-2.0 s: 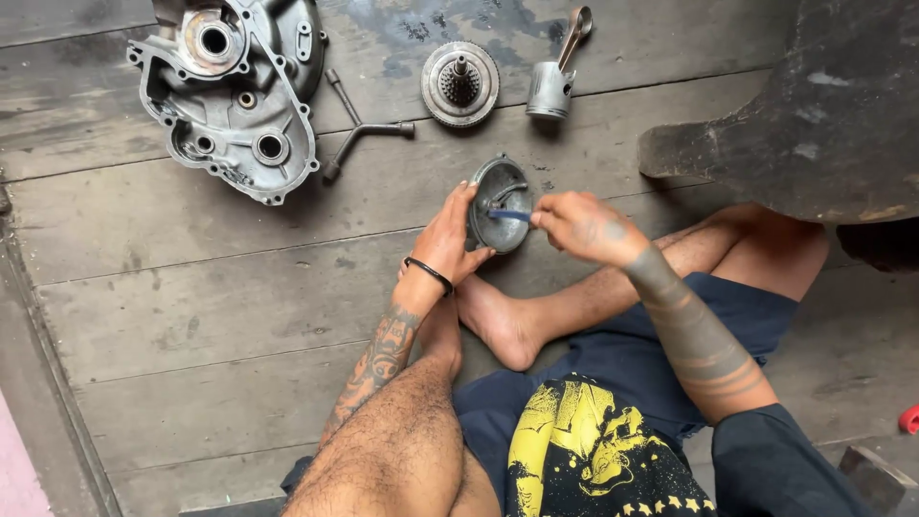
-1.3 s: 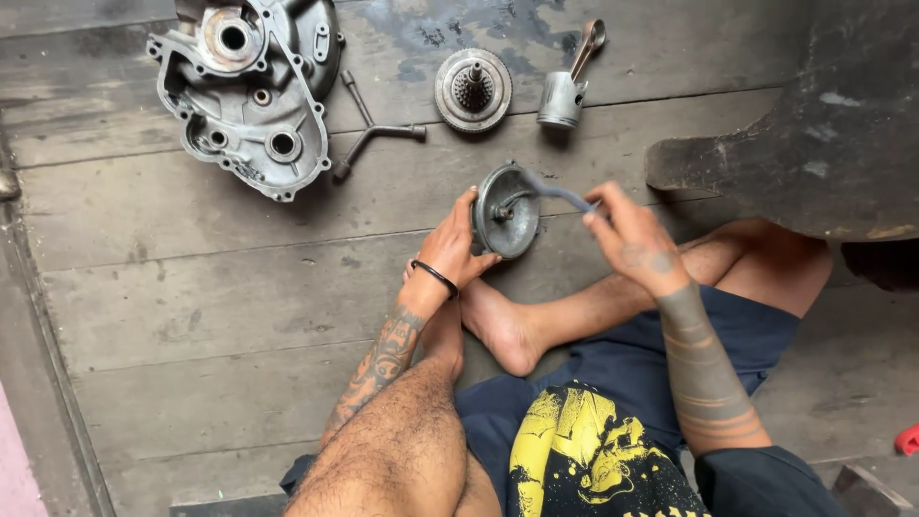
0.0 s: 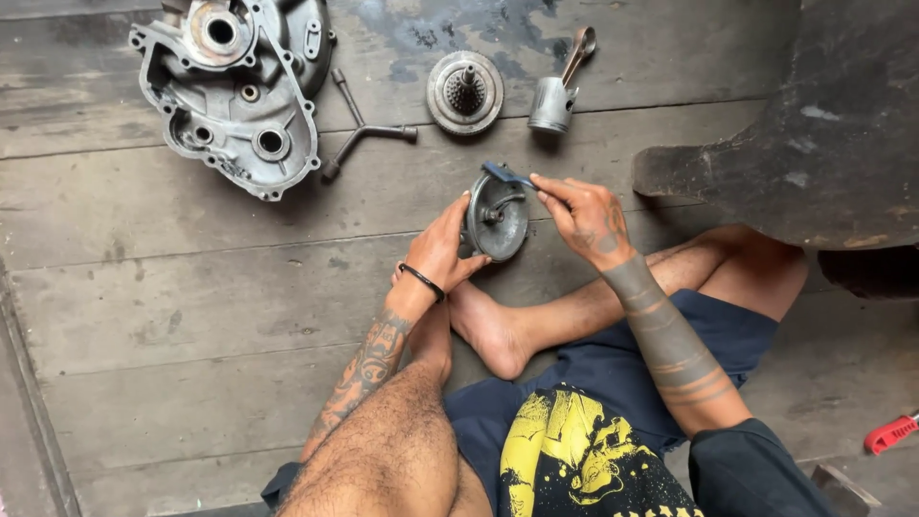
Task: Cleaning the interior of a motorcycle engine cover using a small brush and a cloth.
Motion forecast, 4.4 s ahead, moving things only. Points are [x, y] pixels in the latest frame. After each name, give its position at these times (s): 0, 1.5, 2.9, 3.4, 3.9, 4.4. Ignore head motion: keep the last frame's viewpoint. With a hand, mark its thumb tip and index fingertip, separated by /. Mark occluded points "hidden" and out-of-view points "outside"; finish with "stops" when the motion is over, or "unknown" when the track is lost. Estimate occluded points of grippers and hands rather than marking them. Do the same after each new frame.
small blue brush: [523, 182] [511, 193] [531, 194] [515, 225] [524, 199] [514, 210]
left hand: [487, 264]/[468, 195] [476, 238]/[436, 195] [476, 240]/[452, 202] [477, 240]/[456, 198] [480, 219]/[445, 169] [511, 250]/[466, 191]
right hand: [545, 197]/[532, 180] [530, 213]/[519, 195] [552, 211]/[543, 197] [541, 240]/[524, 223] [545, 217]/[533, 201] [538, 228]/[529, 212]

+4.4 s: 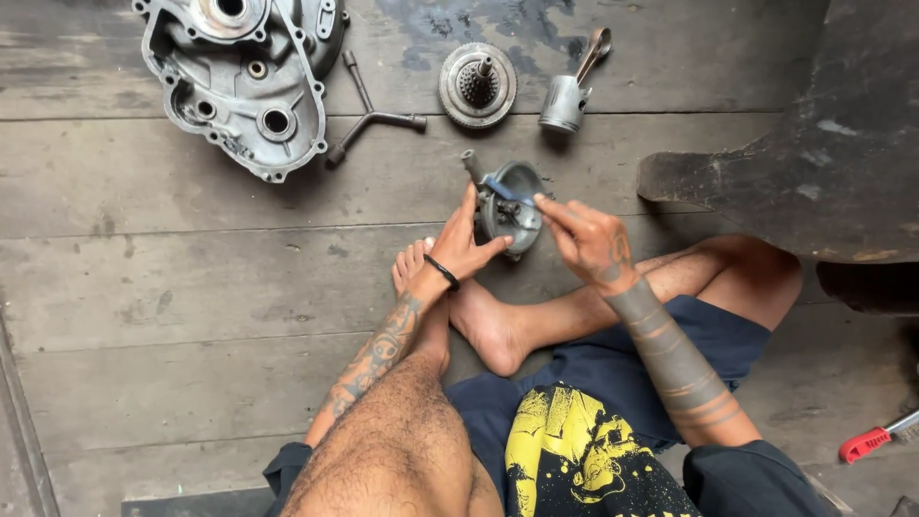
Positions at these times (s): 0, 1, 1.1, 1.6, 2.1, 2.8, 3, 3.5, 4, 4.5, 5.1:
small blue brush: [523, 201] [532, 217] [532, 218] [536, 211] [533, 214] [543, 207] [568, 196] [557, 197] [537, 218] [568, 198] [511, 224]
left hand: [516, 241]/[473, 180] [504, 231]/[497, 178] [502, 229]/[500, 177] [508, 227]/[494, 190] [503, 229]/[493, 201] [504, 226]/[500, 196] [510, 200]/[507, 175] [492, 235]/[488, 208] [494, 231]/[491, 200] [491, 225]/[474, 191] [492, 231]/[487, 214]
right hand: [546, 220]/[538, 203] [553, 234]/[543, 216] [553, 237]/[541, 218] [559, 228]/[547, 211] [557, 231]/[541, 216] [564, 226]/[553, 209] [585, 217]/[578, 199] [578, 219]/[570, 200] [552, 237]/[542, 220] [582, 220]/[578, 200] [533, 240]/[520, 226]

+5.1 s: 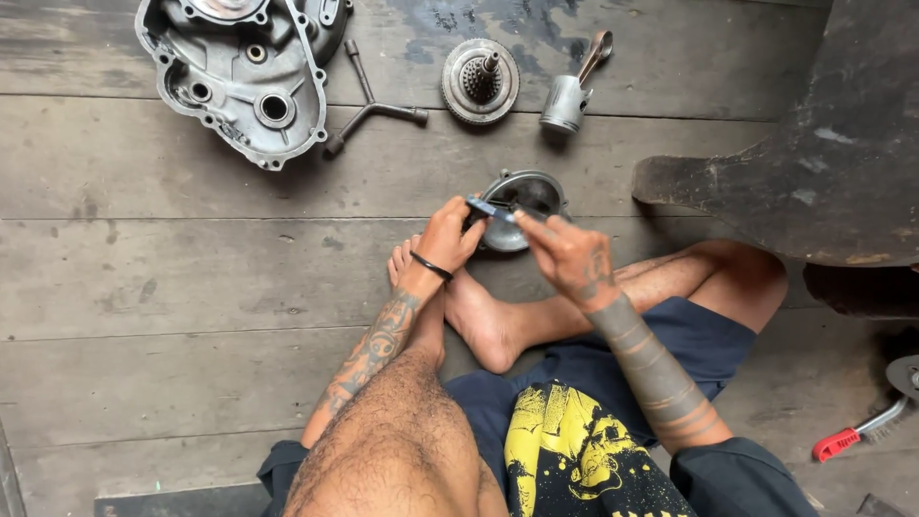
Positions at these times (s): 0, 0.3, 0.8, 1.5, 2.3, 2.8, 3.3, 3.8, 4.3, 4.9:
small blue brush: [507, 215] [516, 210] [547, 171] [536, 179] [567, 203] [556, 226] [559, 234] [580, 214] [565, 258] [552, 261]
left hand: [486, 223]/[482, 206] [488, 221]/[480, 203] [492, 216]/[467, 173] [494, 225]/[484, 200] [487, 224]/[481, 200] [489, 227]/[484, 207] stops
right hand: [528, 233]/[517, 218] [534, 229]/[521, 210] [559, 194]/[558, 174] [554, 199]/[543, 180] [587, 223]/[580, 205] [572, 252]/[563, 232] [576, 253]/[567, 237] [596, 237]/[594, 222] [577, 271]/[573, 259] [565, 271]/[558, 264]

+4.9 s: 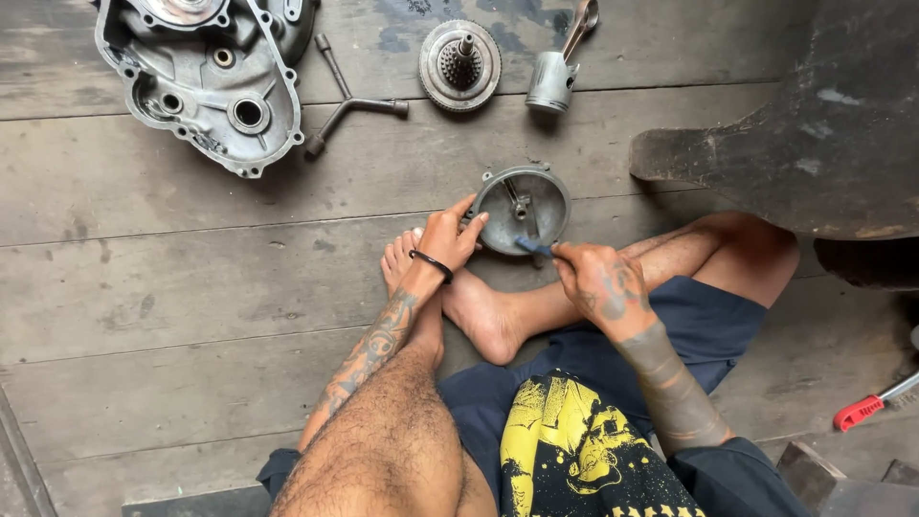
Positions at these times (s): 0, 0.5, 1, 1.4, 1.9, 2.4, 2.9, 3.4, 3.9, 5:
small blue brush: [549, 251] [535, 205] [556, 196] [553, 196] [555, 198] [531, 205] [563, 212] [573, 208] [539, 268] [526, 224]
right hand: [562, 262]/[555, 254] [553, 218]/[546, 212] [572, 200]/[566, 197] [579, 199]/[571, 201] [578, 203]/[573, 202] [559, 200]/[558, 199] [585, 219]/[594, 224] [591, 222]/[592, 211] [556, 280]/[558, 277] [545, 246]/[544, 240]

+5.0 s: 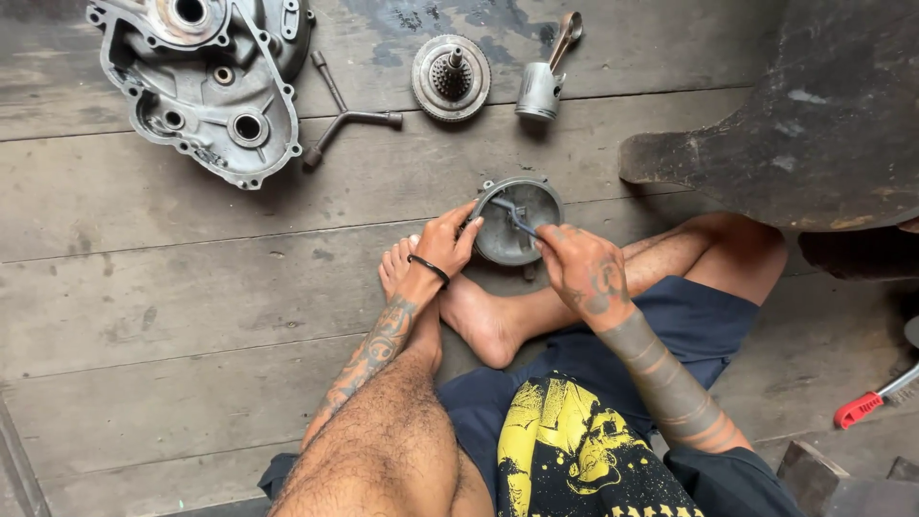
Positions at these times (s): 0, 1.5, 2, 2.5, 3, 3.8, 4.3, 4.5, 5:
small blue brush: [523, 224] [530, 258] [542, 202] [546, 211] [554, 211] [556, 255] [595, 222] [565, 248] [574, 238]
left hand: [479, 222]/[480, 204] [482, 223]/[480, 204] [487, 227]/[486, 198] [489, 228]/[487, 199] [492, 229]/[488, 203] [476, 217]/[480, 203] [485, 232]/[481, 197] [496, 244]/[488, 192] [502, 246]/[498, 191]
right hand: [542, 245]/[542, 239] [557, 260]/[540, 247] [559, 215]/[550, 204] [562, 214]/[559, 215] [576, 208]/[565, 219] [593, 280]/[576, 262] [624, 242]/[622, 230] [591, 260]/[583, 254] [586, 255]/[585, 239]

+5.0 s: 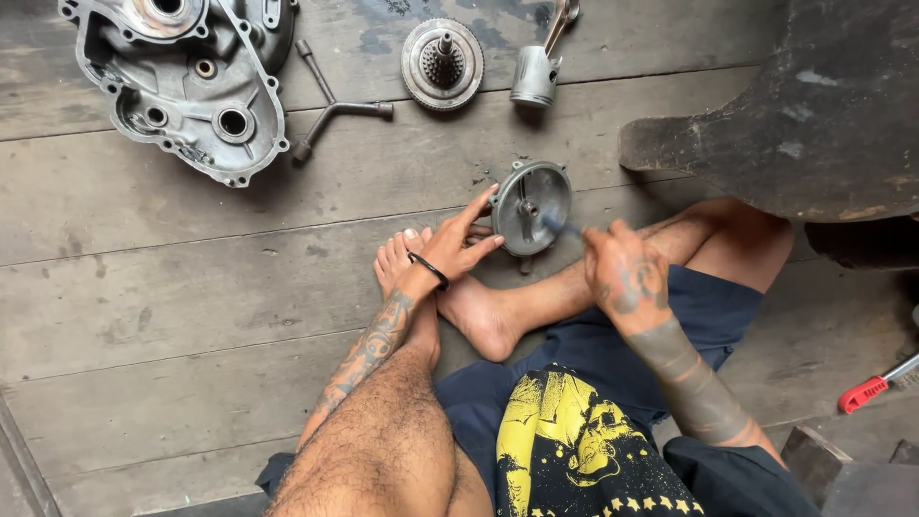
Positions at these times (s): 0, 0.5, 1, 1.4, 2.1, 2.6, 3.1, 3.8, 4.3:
round gray metal engine cover: [531, 208] [533, 211] [534, 209] [535, 207] [533, 210] [530, 210] [506, 214] [540, 189] [509, 195]
small blue brush: [573, 231] [574, 226] [582, 212] [570, 238] [576, 234] [586, 205] [600, 179] [612, 142] [500, 218]
left hand: [500, 241]/[496, 185] [503, 241]/[499, 188] [501, 243]/[497, 193] [498, 241]/[496, 192] [493, 240]/[489, 196] [490, 239]/[486, 192] [463, 233]/[465, 173] [471, 207]/[464, 177] [466, 203]/[471, 186]
right hand: [586, 249]/[585, 233] [588, 246]/[584, 231] [598, 234]/[595, 220] [597, 253]/[585, 243] [608, 252]/[591, 236] [606, 228]/[599, 212] [591, 214]/[594, 228] [568, 196]/[597, 197] [520, 232]/[532, 229]

